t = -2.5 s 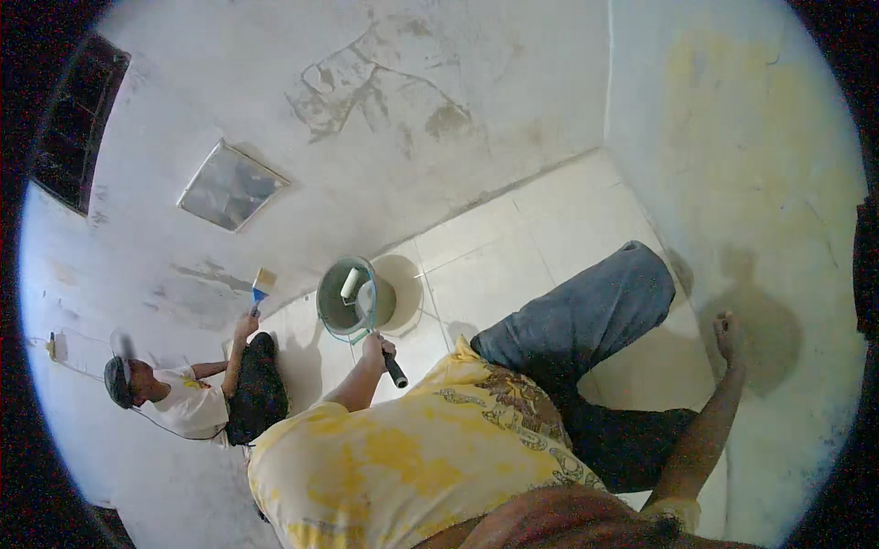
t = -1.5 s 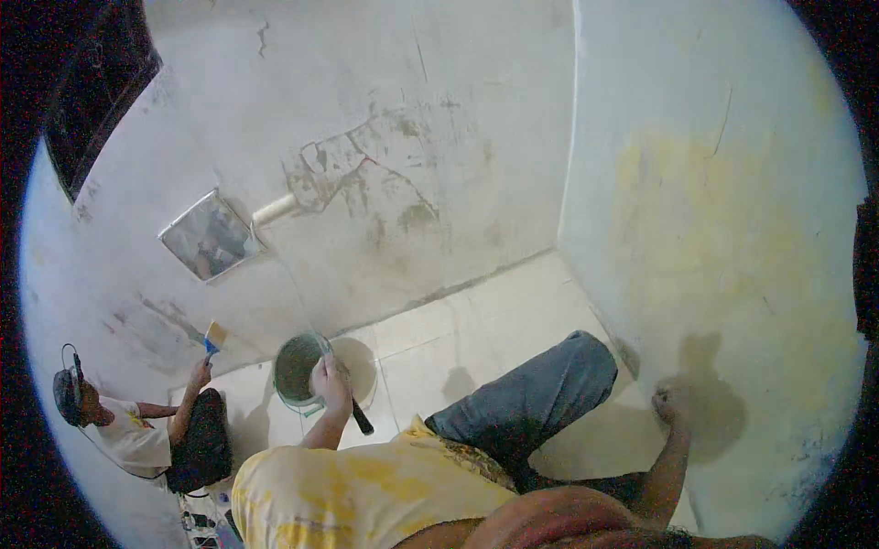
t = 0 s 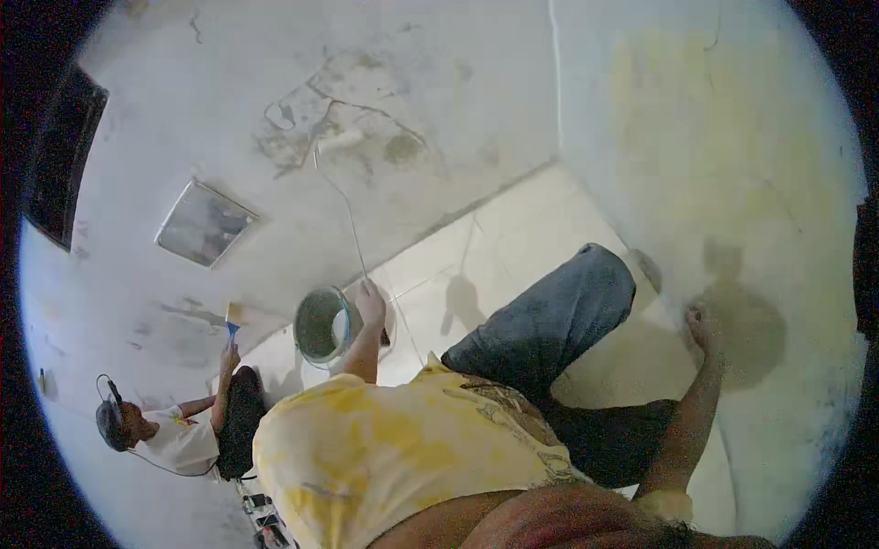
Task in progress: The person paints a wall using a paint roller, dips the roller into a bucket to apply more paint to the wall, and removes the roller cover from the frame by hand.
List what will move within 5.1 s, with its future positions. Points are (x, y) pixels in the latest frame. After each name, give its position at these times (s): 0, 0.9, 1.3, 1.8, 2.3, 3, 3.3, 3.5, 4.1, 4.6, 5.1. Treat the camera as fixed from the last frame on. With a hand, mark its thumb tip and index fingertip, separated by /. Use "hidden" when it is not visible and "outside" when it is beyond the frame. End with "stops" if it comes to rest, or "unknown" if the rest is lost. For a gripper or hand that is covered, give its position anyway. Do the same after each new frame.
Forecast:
long-handled paint roller: (352, 226) (340, 112) (336, 241) (357, 188) (382, 142) (366, 253) (435, 176) (470, 148) (342, 283) (413, 221) (398, 208)
left hand: (366, 275)/(371, 282) (340, 144)/(344, 158) (343, 296)/(347, 301) (359, 233)/(359, 239) (381, 172)/(378, 178) (370, 296)/(369, 303) (433, 198)/(434, 207) (455, 173)/(457, 190) (338, 320)/(341, 337) (401, 257)/(403, 273) (392, 255)/(398, 271)
right hand: (689, 312)/(695, 309) (695, 304)/(700, 301) (689, 306)/(696, 300) (698, 304)/(704, 297) (682, 326)/(689, 320) (678, 325)/(685, 316) (682, 329)/(692, 323) (684, 332)/(693, 325) (685, 321)/(695, 310) stops

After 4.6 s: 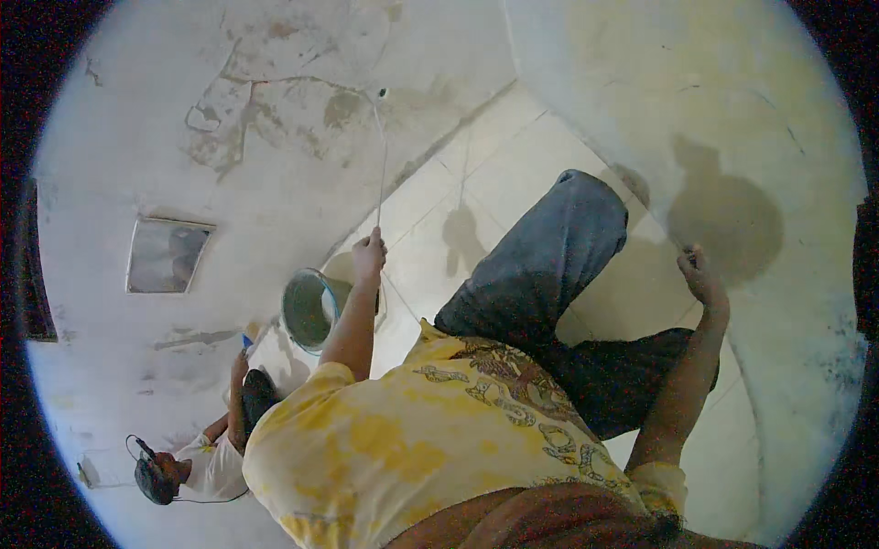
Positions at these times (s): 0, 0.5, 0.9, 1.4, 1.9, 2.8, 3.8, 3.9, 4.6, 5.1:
long-handled paint roller: (382, 185) (363, 177) (372, 163) (363, 232) (423, 163) (422, 184) (476, 161) (472, 162) (453, 161) (398, 240)
left hand: (377, 226)/(382, 241) (367, 227)/(377, 242) (371, 206)/(378, 224) (360, 267)/(360, 279) (406, 193)/(401, 205) (406, 216)/(401, 230) (473, 199)/(468, 209) (471, 206)/(466, 216) (450, 200)/(444, 212) (415, 289)/(420, 300)
right hand: (681, 256)/(688, 247) (679, 255)/(687, 248) (681, 255)/(689, 246) (679, 250)/(685, 244) (680, 257)/(688, 251) (676, 267)/(682, 258) (671, 255)/(679, 245) (672, 256)/(680, 247) (680, 257)/(687, 247) (702, 269)/(710, 260)

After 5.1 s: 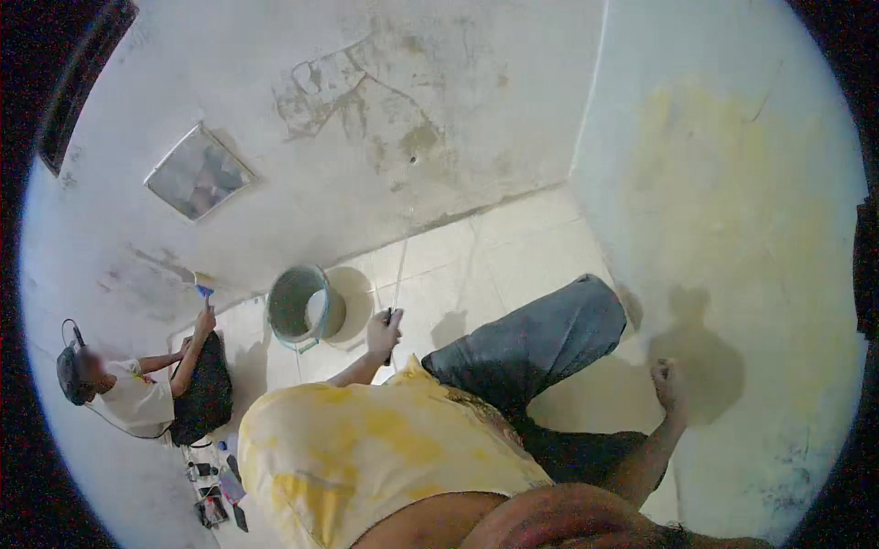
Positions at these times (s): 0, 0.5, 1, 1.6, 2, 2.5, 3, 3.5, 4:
long-handled paint roller: (402, 261) (408, 53) (390, 225) (271, 50) (360, 222) (247, 92) (356, 232) (236, 129) (360, 257)
left hand: (400, 307)/(399, 319) (422, 103)/(436, 124) (404, 275)/(414, 283) (303, 94)/(321, 107) (381, 262)/(392, 276) (281, 123)/(304, 131) (386, 283)/(401, 298) (273, 154)/(294, 161) (386, 307)/(395, 322)

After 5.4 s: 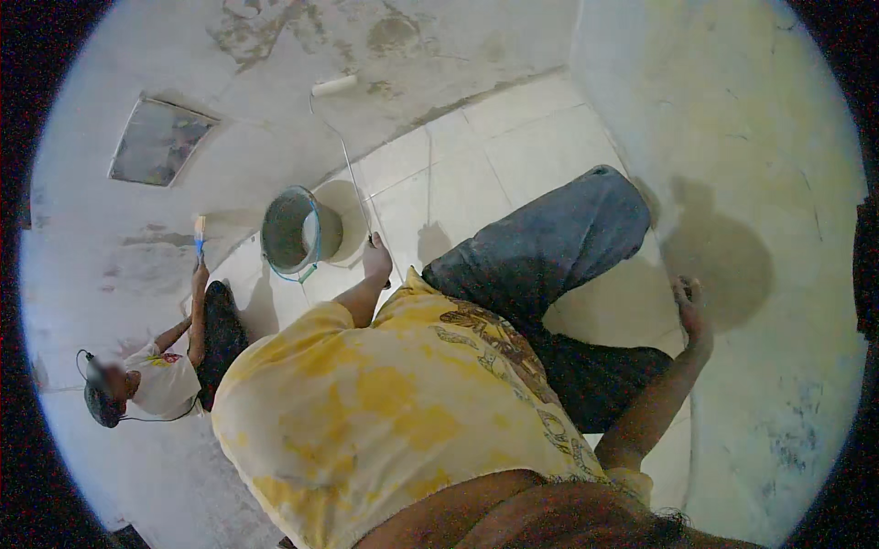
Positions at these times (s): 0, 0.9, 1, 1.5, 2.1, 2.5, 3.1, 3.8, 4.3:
long-handled paint roller: (353, 178) (342, 197) (347, 198) (444, 146) (368, 194) (377, 209) (390, 201) (367, 195) (353, 180)
left hand: (376, 229)/(375, 240) (333, 250)/(323, 253) (341, 250)/(331, 256) (425, 190)/(421, 200) (355, 245)/(352, 252) (380, 251)/(377, 256) (406, 229)/(400, 236) (385, 236)/(385, 249) (378, 232)/(381, 246)
right hand: (676, 282)/(683, 278) (679, 282)/(684, 277) (678, 282)/(683, 279) (675, 281)/(681, 273) (680, 279)/(685, 274) (681, 281)/(687, 273) (679, 278)/(684, 273) (680, 271)/(684, 256) (678, 271)/(683, 266)

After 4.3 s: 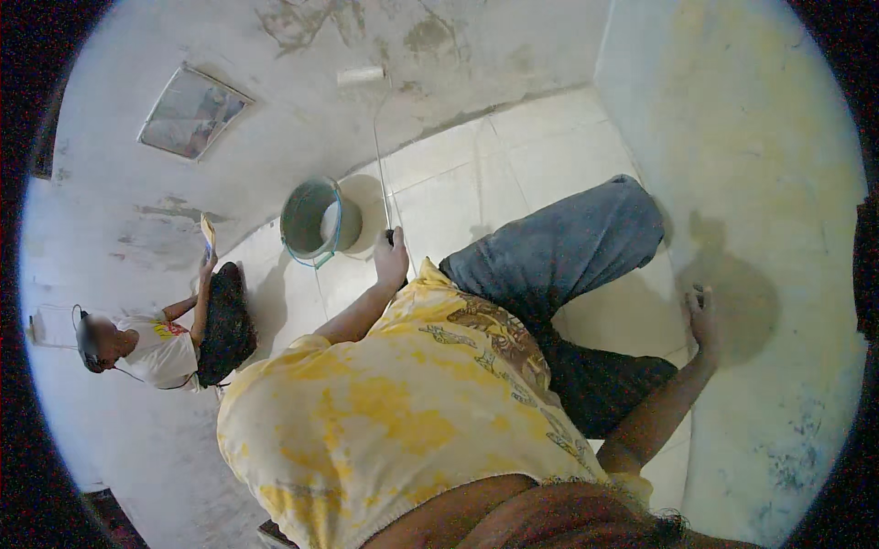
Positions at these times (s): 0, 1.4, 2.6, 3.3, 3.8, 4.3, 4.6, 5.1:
long-handled paint roller: (380, 172) (308, 65) (431, 108) (424, 119) (782, 82) (761, 429) (754, 394) (771, 433)
left hand: (399, 225)/(400, 240) (346, 117)/(356, 133) (416, 164)/(403, 171) (404, 178)/(397, 184) (692, 175)/(673, 173) (732, 375)/(737, 365) (720, 336)/(727, 323) (705, 378)/(708, 360)
right hand: (689, 291)/(694, 286) (681, 295)/(687, 291) (676, 295)/(682, 289) (674, 286)/(683, 283) (715, 324)/(725, 315) (770, 446)/(783, 427) (760, 396)/(765, 382) (786, 444)/(783, 438)

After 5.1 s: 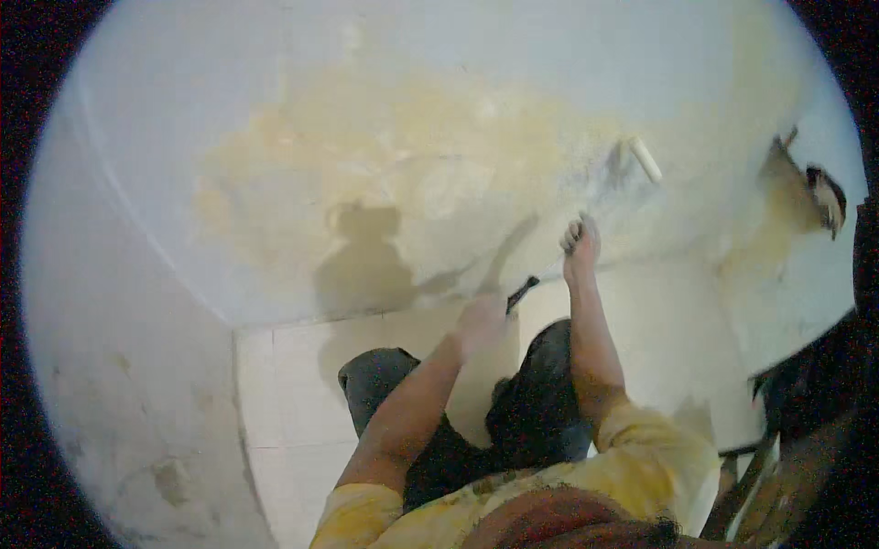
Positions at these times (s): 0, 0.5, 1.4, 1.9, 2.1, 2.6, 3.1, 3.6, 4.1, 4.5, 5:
long-handled paint roller: (574, 233) (631, 174) (353, 170) (310, 180) (204, 179) (291, 345) (153, 327) (130, 394) (203, 329) (124, 270) hidden
left hand: (517, 310)/(502, 304) (564, 280)/(554, 273) (460, 264)/(482, 275) (398, 269)/(424, 282) (286, 270)/(319, 288) (351, 422)/(366, 426) (233, 397)/(259, 386) (255, 443)/(261, 449) (278, 413)/(284, 413) (192, 366)/(196, 370) (63, 247)/(83, 274)
right hand: (586, 212)/(580, 215) (606, 195)/(614, 162) (490, 303)/(482, 259) (503, 316)/(493, 289) (507, 320)/(494, 295) (500, 336)/(492, 315) (492, 340)/(483, 316) (499, 344)/(491, 320) (496, 340)/(491, 316) (495, 336)/(489, 312) (494, 333)/(488, 312)

